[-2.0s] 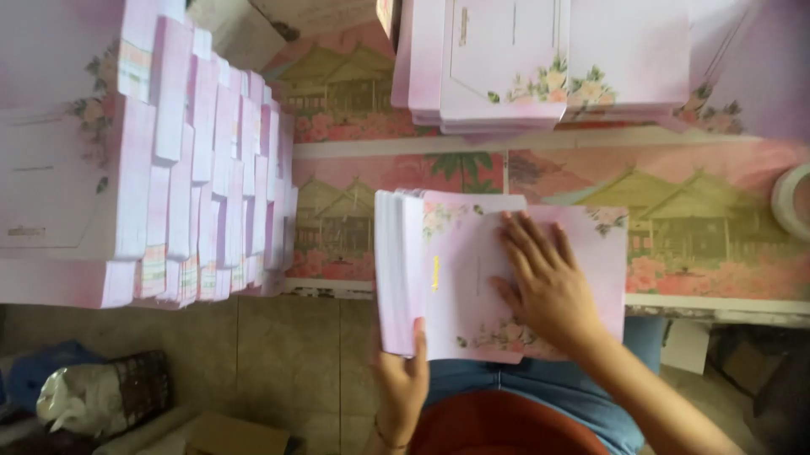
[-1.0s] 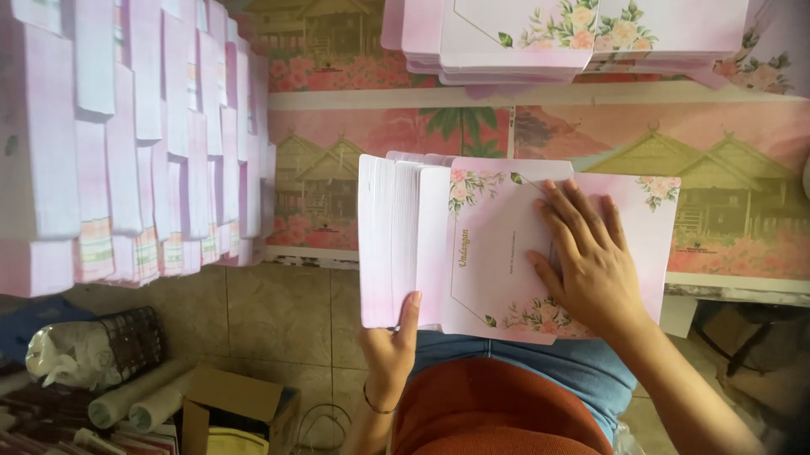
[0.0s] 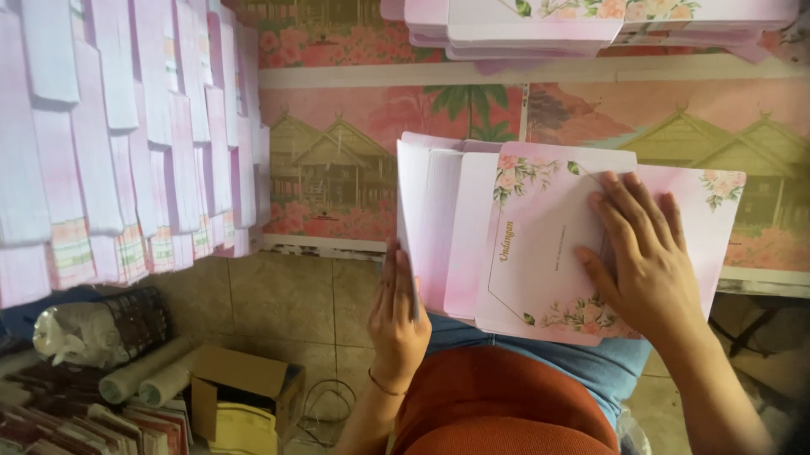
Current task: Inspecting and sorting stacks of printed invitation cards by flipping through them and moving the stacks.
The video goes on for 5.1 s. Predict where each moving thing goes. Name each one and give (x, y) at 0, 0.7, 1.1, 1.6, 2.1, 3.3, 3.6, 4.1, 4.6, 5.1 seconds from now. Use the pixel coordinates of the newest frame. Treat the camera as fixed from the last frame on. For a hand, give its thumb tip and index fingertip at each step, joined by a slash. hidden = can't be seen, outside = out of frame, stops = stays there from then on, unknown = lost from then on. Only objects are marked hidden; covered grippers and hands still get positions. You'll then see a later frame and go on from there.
stack of pink floral invitation cards: (557, 243) (551, 239) (557, 238) (551, 242) (547, 239) (505, 231) (493, 229) (489, 230) (505, 228) (500, 229)
left hand: (406, 277)/(402, 255) (423, 288)/(416, 278) (409, 283)/(392, 260) (395, 279)/(402, 290) (367, 269)/(374, 254) (387, 249)/(387, 220) (386, 255)/(388, 222) (383, 246)/(386, 221) (375, 222)/(385, 213) (385, 249)/(393, 219)
right hand: (581, 250)/(596, 198) (590, 250)/(605, 198) (598, 250)/(614, 197) (603, 254)/(621, 203) (567, 182)/(582, 137) (418, 94)/(428, 155) (418, 90)/(428, 153) (416, 90)/(428, 158) (416, 106)/(427, 154) (425, 86)/(427, 162)

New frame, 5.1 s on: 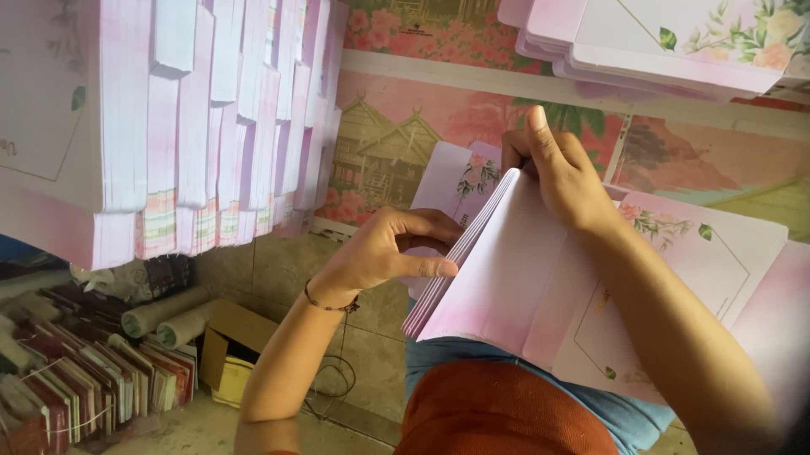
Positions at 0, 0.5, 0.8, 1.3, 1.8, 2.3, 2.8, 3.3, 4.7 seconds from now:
stack of pink floral invitation cards: (589, 278) (599, 280) (606, 283) (608, 286) (620, 288) (621, 289) (629, 292) stops
left hand: (459, 274)/(470, 243) (461, 256)/(469, 239) (470, 280)/(476, 247) (440, 233)/(449, 190) (477, 280)/(479, 257) (455, 241)/(466, 204) (484, 282)/(488, 255) (476, 255)/(484, 240) (495, 286)/(494, 260)
right hand: (534, 108)/(511, 185) (523, 121)/(531, 180) (528, 112)/(522, 185) (502, 138)/(496, 145) (537, 109)/(526, 190) (523, 127)/(499, 133) (554, 106)/(485, 150) (533, 125)/(501, 149) (554, 110)/(491, 157)

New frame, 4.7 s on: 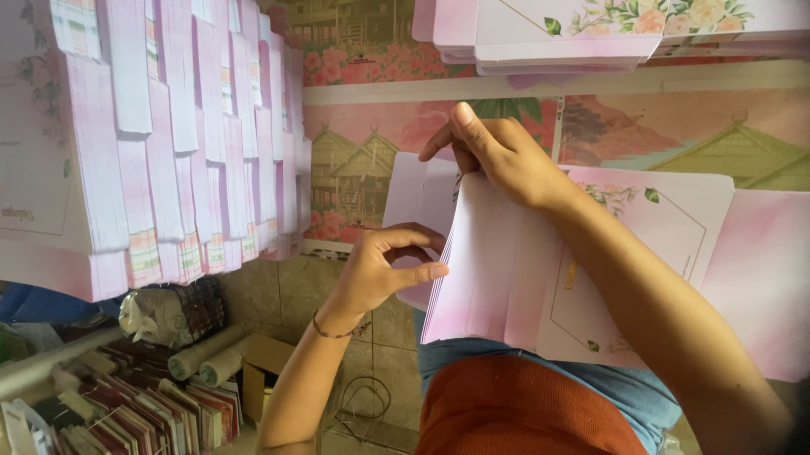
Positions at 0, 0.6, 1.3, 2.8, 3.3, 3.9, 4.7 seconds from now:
left hand: (448, 274)/(446, 251) (444, 269)/(445, 249) (458, 273)/(459, 251) (453, 253)/(441, 203) (473, 285)/(471, 262) (463, 259)/(460, 235) (463, 259)/(456, 222)
right hand: (460, 109)/(426, 159) (458, 109)/(430, 165) (455, 122)/(430, 174) (441, 141)/(446, 158) (463, 118)/(447, 190) (454, 126)/(452, 151) (461, 122)/(449, 166)

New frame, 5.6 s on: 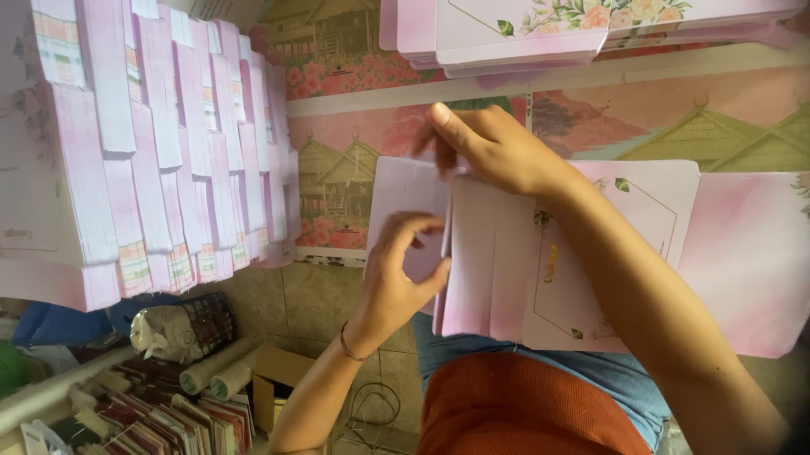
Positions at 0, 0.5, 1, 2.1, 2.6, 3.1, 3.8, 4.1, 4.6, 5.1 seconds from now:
stack of pink floral invitation cards: (553, 257) (554, 259) (557, 260) (564, 259) (563, 261) (558, 261) (566, 261) (565, 261) (572, 259) (563, 264)
left hand: (448, 259)/(441, 222) (474, 286)/(468, 264) (470, 285)/(468, 264) (466, 276)/(467, 275) (487, 298)/(486, 270) (472, 277)/(471, 243) (492, 298)/(494, 265) (486, 289)/(488, 262) (501, 297)/(498, 271) (499, 300)/(501, 270)
right hand: (436, 108)/(415, 160) (437, 114)/(428, 195) (442, 108)/(437, 200) (433, 135)/(451, 207) (459, 111)/(460, 206) (446, 118)/(455, 202) (460, 123)/(465, 213) (458, 125)/(463, 212) (452, 126)/(486, 218) (462, 118)/(465, 210)

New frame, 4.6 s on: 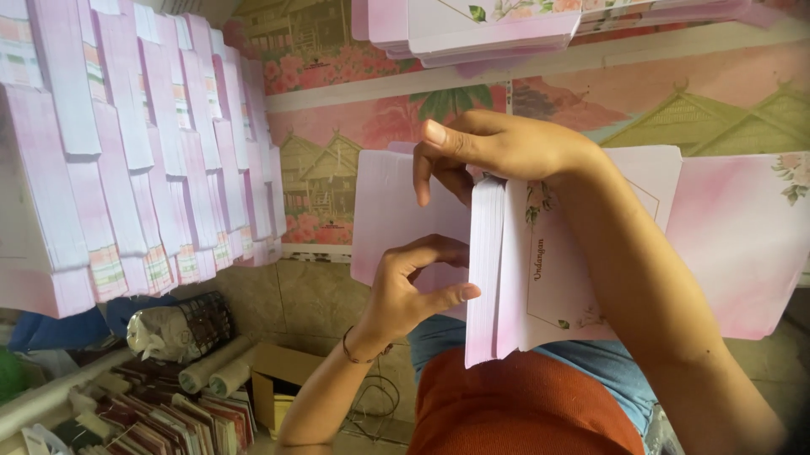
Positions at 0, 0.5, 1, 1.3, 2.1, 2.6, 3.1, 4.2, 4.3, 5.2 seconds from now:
stack of pink floral invitation cards: (544, 249) (536, 255) (520, 258) (525, 255) (541, 253) (538, 254) (544, 253) (544, 243) (544, 240) (559, 252)
left hand: (477, 289)/(475, 263) (476, 293)/(478, 262) (473, 289)/(478, 258) (474, 288)/(479, 261) (488, 294)/(487, 265) (483, 291)/(485, 260) (462, 258)/(441, 215) (519, 278)/(512, 261) (517, 303)/(492, 259) (563, 326)/(581, 301)
right hand: (415, 118)/(458, 211) (425, 109)/(436, 203) (426, 112)/(429, 202) (429, 112)/(430, 200) (429, 124)/(432, 210) (428, 123)/(430, 207) (412, 157)/(427, 187) (560, 182)/(534, 166) (557, 178)/(533, 161) (678, 108)/(656, 145)

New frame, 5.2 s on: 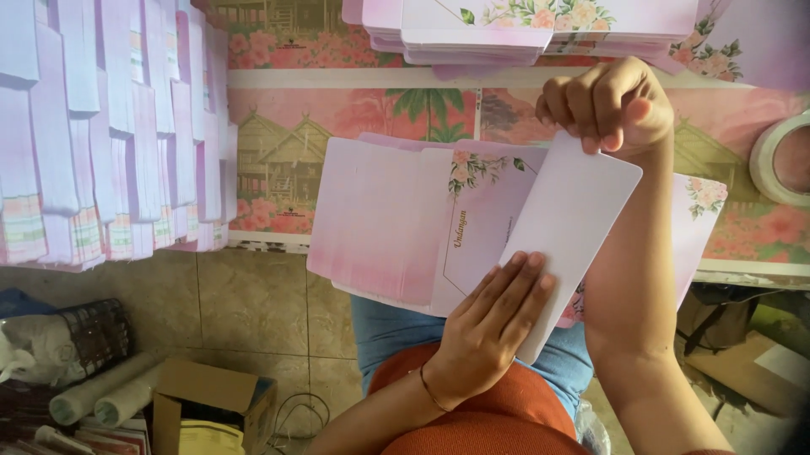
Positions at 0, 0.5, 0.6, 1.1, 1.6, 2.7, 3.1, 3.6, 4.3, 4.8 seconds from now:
stack of pink floral invitation cards: (532, 235) (542, 238) (537, 235) (553, 238) (569, 240) (559, 234) (570, 233) (569, 233) (579, 230) (575, 235)
left hand: (530, 305)/(550, 280) (499, 282)/(510, 259) (472, 303)/(470, 278) (479, 282)/(478, 276) (460, 254)/(464, 229) (498, 278)/(495, 240) (456, 240)/(465, 189) (495, 273)/(493, 240) (463, 237)/(459, 175) (499, 269)/(491, 237)
right hand: (638, 112)/(613, 147) (532, 84)/(485, 135) (510, 90)/(541, 129) (488, 106)/(515, 135) (527, 103)/(525, 158) (564, 98)/(537, 163) (541, 110)/(493, 117) (567, 99)/(541, 162) (552, 124)/(497, 88) (577, 113)/(525, 166)

